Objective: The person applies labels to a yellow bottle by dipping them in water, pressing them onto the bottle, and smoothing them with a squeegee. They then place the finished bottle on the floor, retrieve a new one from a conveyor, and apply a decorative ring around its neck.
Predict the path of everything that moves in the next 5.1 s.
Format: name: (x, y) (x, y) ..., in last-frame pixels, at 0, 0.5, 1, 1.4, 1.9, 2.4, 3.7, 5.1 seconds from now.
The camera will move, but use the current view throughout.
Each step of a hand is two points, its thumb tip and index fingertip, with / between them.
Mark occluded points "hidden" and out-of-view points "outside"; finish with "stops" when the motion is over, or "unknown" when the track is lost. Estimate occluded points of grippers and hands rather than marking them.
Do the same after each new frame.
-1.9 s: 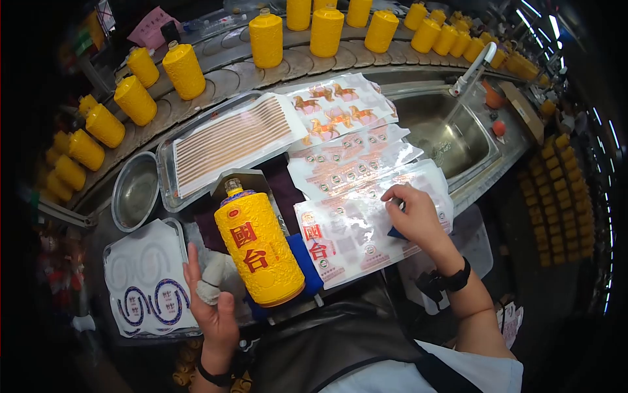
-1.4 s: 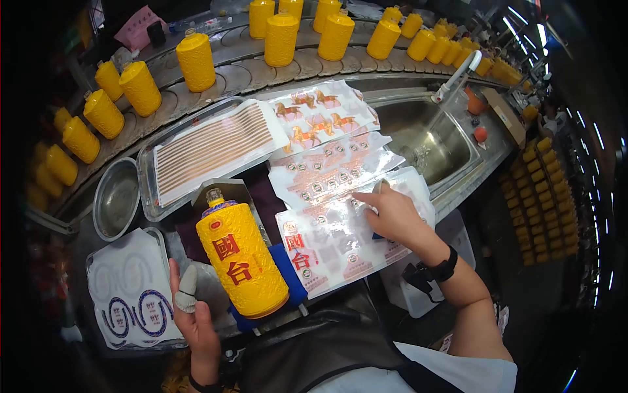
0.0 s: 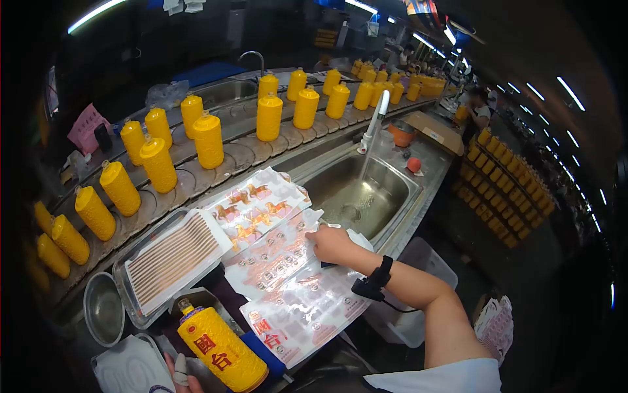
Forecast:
blue squeegee: (327, 263) (327, 256) (336, 240) (338, 238) (342, 232) (347, 225) (339, 255) hidden
small round emblem decal: hidden hidden hidden hidden hidden (327, 214) (318, 245) hidden
right hand: (318, 247)/(309, 239) (320, 238)/(323, 233) (322, 229)/(329, 224) (327, 224)/(331, 223) (328, 221)/(331, 219) (332, 206)/(337, 205) (318, 235)/(324, 234) unknown

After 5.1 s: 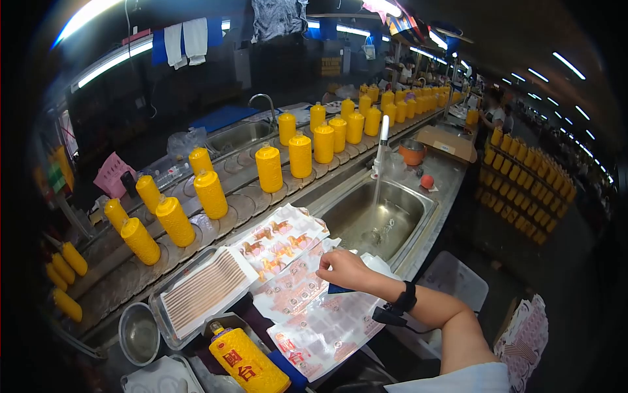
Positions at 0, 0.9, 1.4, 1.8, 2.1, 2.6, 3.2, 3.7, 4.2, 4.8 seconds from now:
blue squeegee: hidden (328, 300) (325, 307) (310, 325) (295, 352) hidden hidden outside (287, 374) (286, 374)
small round emblem decal: hidden (307, 293) (304, 298) (284, 315) (265, 346) (254, 370) outside outside (255, 383) (255, 382)

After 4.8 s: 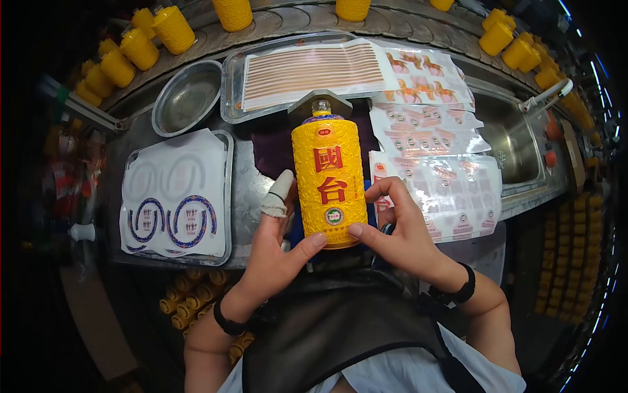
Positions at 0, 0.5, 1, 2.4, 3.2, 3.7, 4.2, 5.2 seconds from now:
yellow bottle with red characters: (329, 181) (328, 181) (329, 180) (329, 181) (327, 181) (328, 179) (337, 184) (343, 187)
blue squeegee: (387, 229) (384, 231) (373, 214) (385, 229) (377, 229) hidden hidden hidden
right hand: (350, 231)/(370, 199) (350, 233)/(370, 198) (336, 216)/(366, 181) (351, 231)/(369, 198) (341, 235)/(364, 194) (339, 229)/(362, 189) (355, 235)/(373, 196) (359, 239)/(376, 196)

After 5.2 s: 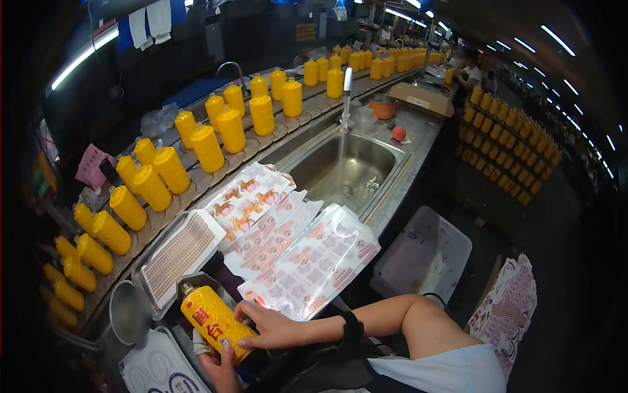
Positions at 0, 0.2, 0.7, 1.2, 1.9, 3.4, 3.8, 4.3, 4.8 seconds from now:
right hand: (240, 345)/(238, 316) (239, 345)/(237, 316) (239, 344)/(237, 316) (241, 342)/(239, 316) (240, 342)/(238, 317) (243, 337)/(237, 317) (241, 342)/(237, 318) (234, 338)/(235, 316) (225, 338)/(234, 313)

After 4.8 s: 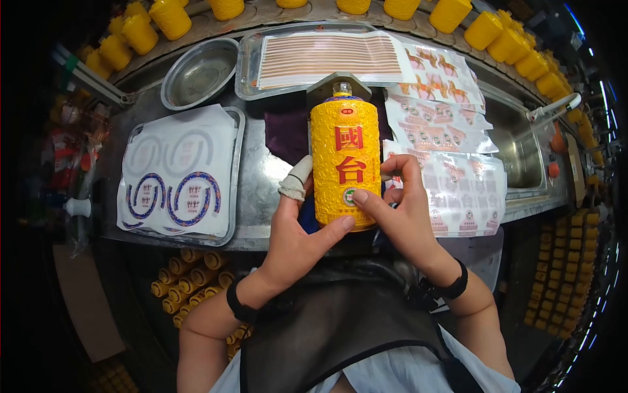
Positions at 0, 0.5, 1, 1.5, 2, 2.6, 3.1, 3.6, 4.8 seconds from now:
blue squeegee: hidden (415, 182) (373, 178) (360, 238) (400, 228) (393, 245) (393, 232) (399, 224) (432, 209)
left hand: (348, 219)/(313, 162) (352, 224)/(312, 162) (357, 224)/(314, 161) (343, 229)/(311, 163) (342, 216)/(316, 164) (352, 249)/(345, 212) (333, 254)/(327, 218) (350, 238)/(343, 201) (291, 103)/(301, 99)
right hand: (356, 195)/(385, 172) (418, 167)/(413, 157) (371, 191)/(366, 166) (385, 238)/(375, 229) (401, 217)/(412, 202) (380, 215)/(388, 214) (366, 217)/(384, 209) (370, 217)/(386, 210) (432, 195)/(433, 185)

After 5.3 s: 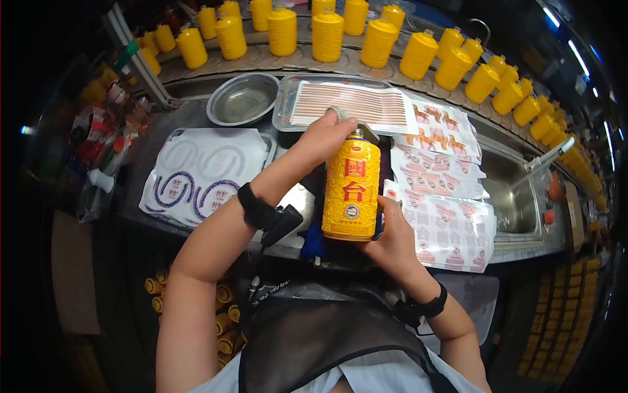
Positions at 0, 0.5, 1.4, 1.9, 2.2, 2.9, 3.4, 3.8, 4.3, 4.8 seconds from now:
yellow bottle with red characters: (351, 189) (251, 257) outside outside outside hidden hidden hidden hidden hidden
blue squeegee: (379, 224) hidden hidden hidden hidden hidden hidden (470, 217) (456, 221) hidden
small round emblem decal: (351, 211) (284, 305) hidden hidden hidden hidden hidden hidden hidden hidden
plain yellow bottle: hidden hidden hidden hidden hidden hidden (264, 17) (298, 30) (311, 32) (296, 108)
left hand: (353, 119)/(347, 124) (204, 182)/(218, 180) outside outside outside (213, 376)/(209, 383) (232, 72)/(216, 55) (302, 9)/(272, 10) (302, 3)/(298, 4) (271, 81)/(273, 79)
right hand: (353, 235)/(376, 198) (314, 296)/(300, 236) (237, 286)/(219, 282) (293, 254)/(291, 245) (296, 253)/(293, 240) (252, 289)/(249, 289) (386, 189)/(371, 184) (466, 194)/(457, 188) (456, 199)/(451, 194) (386, 213)/(374, 192)

